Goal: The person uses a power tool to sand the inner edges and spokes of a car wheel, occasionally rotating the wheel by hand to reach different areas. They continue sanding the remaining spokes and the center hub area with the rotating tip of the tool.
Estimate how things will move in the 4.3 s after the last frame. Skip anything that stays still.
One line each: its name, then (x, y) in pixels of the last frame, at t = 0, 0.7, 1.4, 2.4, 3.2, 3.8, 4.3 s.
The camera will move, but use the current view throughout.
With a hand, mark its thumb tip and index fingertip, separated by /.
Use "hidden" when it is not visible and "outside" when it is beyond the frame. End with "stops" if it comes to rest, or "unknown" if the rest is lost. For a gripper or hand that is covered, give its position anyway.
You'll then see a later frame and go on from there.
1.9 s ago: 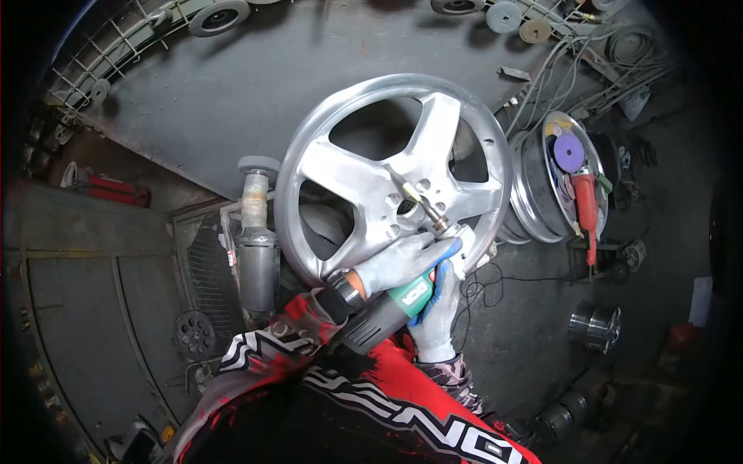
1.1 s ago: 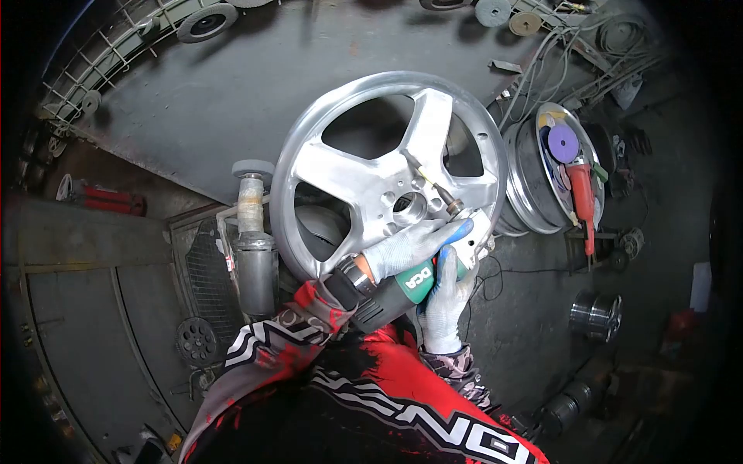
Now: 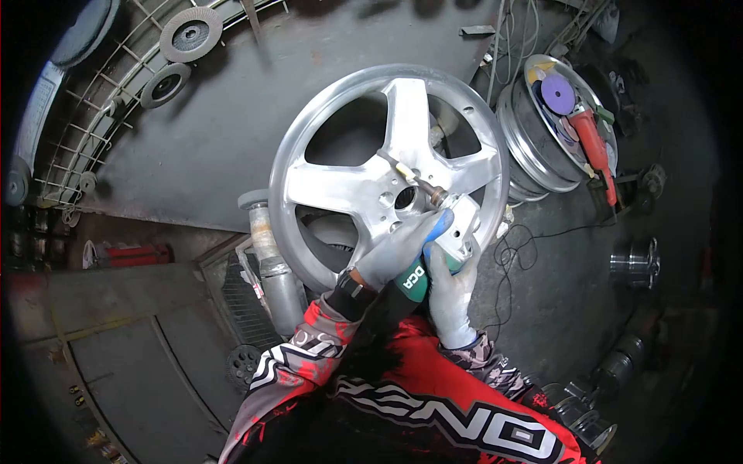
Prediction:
left hand: (435, 242)/(446, 213) (429, 243)/(441, 223) (432, 227)/(432, 221) (462, 248)/(433, 230) (445, 236)/(414, 230) (440, 230)/(408, 226) (453, 224)/(420, 225)
right hand: (429, 246)/(459, 228) (440, 249)/(437, 236) (446, 250)/(429, 233) (425, 266)/(440, 234) (414, 273)/(422, 239) (401, 280)/(431, 242) (410, 274)/(438, 240)

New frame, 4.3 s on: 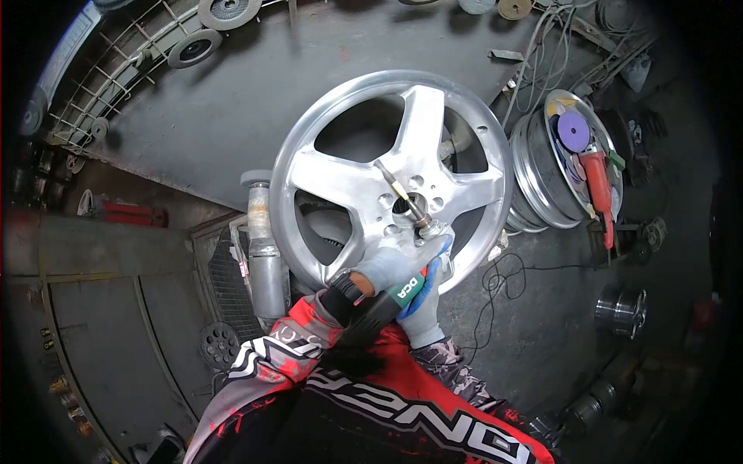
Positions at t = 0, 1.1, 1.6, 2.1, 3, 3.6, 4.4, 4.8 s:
left hand: (448, 236)/(415, 232) (437, 245)/(405, 232) (431, 255)/(447, 239) (442, 245)/(460, 231) (420, 250)/(439, 229) (417, 240)/(433, 222) (422, 242)/(435, 213) (416, 248)/(429, 217)
right hand: (396, 278)/(430, 249) (398, 278)/(422, 250) (402, 280)/(435, 254) (425, 262)/(440, 242) (415, 261)/(439, 245) (409, 258)/(442, 240) (414, 247)/(456, 227) (408, 252)/(448, 230)

